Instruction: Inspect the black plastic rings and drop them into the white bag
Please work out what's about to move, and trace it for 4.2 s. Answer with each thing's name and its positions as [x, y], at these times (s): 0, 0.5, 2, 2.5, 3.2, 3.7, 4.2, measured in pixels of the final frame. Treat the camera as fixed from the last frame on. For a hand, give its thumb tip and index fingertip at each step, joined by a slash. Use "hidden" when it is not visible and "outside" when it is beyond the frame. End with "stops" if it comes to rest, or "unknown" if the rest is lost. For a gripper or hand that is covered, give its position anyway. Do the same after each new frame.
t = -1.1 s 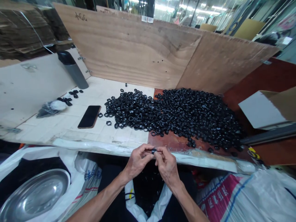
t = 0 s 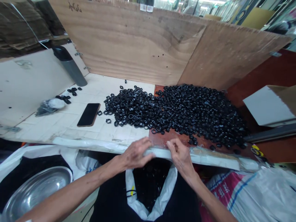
black plastic ring: [154, 131] [153, 134] [157, 137] [157, 138] [156, 137] stops
left hand: [153, 157]/[156, 149] [155, 135]/[156, 133] [157, 139]/[158, 135] [156, 139]/[158, 135] [156, 140]/[157, 135] [155, 139]/[157, 134] [155, 137]/[157, 134]
right hand: [167, 144]/[167, 150] [162, 136]/[162, 133] [160, 139]/[158, 136] [158, 139]/[158, 136] [158, 138]/[158, 139] [159, 136]/[158, 139] [157, 139]/[159, 144]

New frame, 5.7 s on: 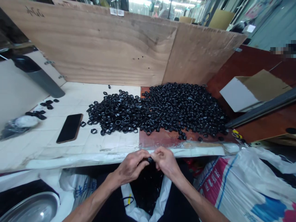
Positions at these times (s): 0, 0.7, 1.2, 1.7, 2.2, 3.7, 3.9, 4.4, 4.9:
black plastic ring: hidden [146, 137] [143, 141] [145, 140] [143, 141] [144, 140] [144, 140] [144, 150] [143, 154]
left hand: [147, 163]/[150, 159] [146, 139]/[147, 135] [143, 143]/[146, 137] [144, 144]/[144, 138] [144, 144]/[144, 139] [143, 143]/[145, 138] [143, 144]/[145, 139] [141, 153]/[145, 147] [142, 158]/[145, 152]
right hand: [156, 149]/[158, 154] [161, 135]/[161, 128] [151, 141]/[150, 138] [148, 142]/[146, 138] [146, 140]/[146, 143] [147, 142]/[147, 144] [146, 143]/[146, 141] [147, 148]/[145, 151] [146, 155]/[145, 155]

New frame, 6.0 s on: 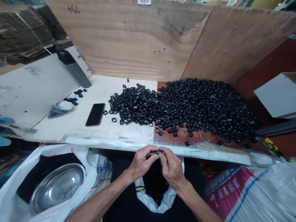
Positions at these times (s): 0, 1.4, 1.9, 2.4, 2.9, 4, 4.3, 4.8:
left hand: [157, 156]/[160, 150] [161, 139]/[163, 132] [160, 139]/[161, 134] [160, 139]/[161, 135] [159, 138]/[159, 133] stops
right hand: [162, 153]/[159, 153] [163, 137]/[161, 133] [162, 137]/[161, 136] [162, 137]/[160, 136] [162, 136]/[160, 136] [161, 136]/[159, 135] [161, 135]/[158, 134] [160, 134]/[160, 131]

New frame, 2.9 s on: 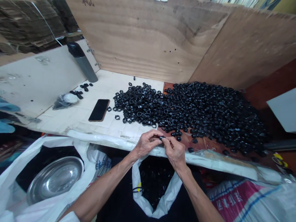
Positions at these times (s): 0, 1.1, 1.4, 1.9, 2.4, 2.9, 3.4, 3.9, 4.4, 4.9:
black plastic ring: [162, 138] [162, 138] [161, 137] [161, 137] [160, 136] [161, 136] [161, 137] [162, 139] [164, 143] [163, 147]
left hand: [163, 142]/[163, 137] [162, 142]/[163, 137] [162, 141]/[162, 137] [162, 140]/[161, 136] [160, 139]/[160, 135] [161, 140]/[161, 135] [161, 140]/[161, 135] [163, 142]/[163, 138] [163, 146]/[164, 143] [162, 150]/[164, 146]
right hand: [165, 140]/[163, 139] [165, 140]/[163, 138] [164, 139]/[161, 137] [164, 138]/[163, 134] [164, 138]/[161, 137] [164, 138]/[163, 135] [163, 140]/[163, 137] [166, 140]/[164, 142] [167, 142]/[165, 146] [167, 146]/[166, 150]

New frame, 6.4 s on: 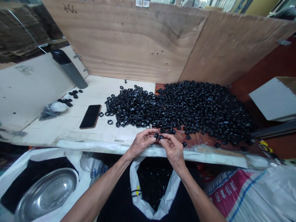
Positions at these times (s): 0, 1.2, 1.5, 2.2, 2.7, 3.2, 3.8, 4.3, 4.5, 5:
black plastic ring: [157, 136] [157, 139] [156, 138] [158, 140] [157, 139] [156, 146] hidden hidden hidden hidden
left hand: [156, 139]/[157, 132] [157, 141]/[158, 136] [157, 141]/[158, 135] [157, 141]/[158, 136] [157, 143]/[158, 137] [155, 150]/[158, 143] [148, 131]/[150, 128] [152, 138]/[153, 134] [153, 142]/[154, 135] [154, 141]/[154, 136]
right hand: [162, 140]/[162, 135] [161, 139]/[159, 141] [160, 140]/[159, 142] [161, 139]/[160, 143] [161, 142]/[159, 139] [159, 145]/[159, 152] [168, 136]/[165, 131] [158, 138]/[159, 134] [157, 140]/[158, 136] [159, 139]/[159, 140]

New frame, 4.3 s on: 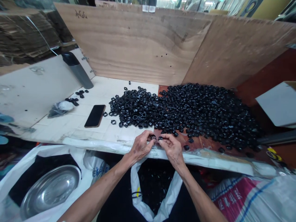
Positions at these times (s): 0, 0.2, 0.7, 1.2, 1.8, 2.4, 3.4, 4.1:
right hand: [161, 140]/[161, 136] [160, 141]/[160, 137] [161, 141]/[162, 141] [158, 141]/[160, 136] [158, 141]/[157, 141] [158, 144]/[158, 140] [158, 143]/[157, 139] [158, 143]/[157, 146]

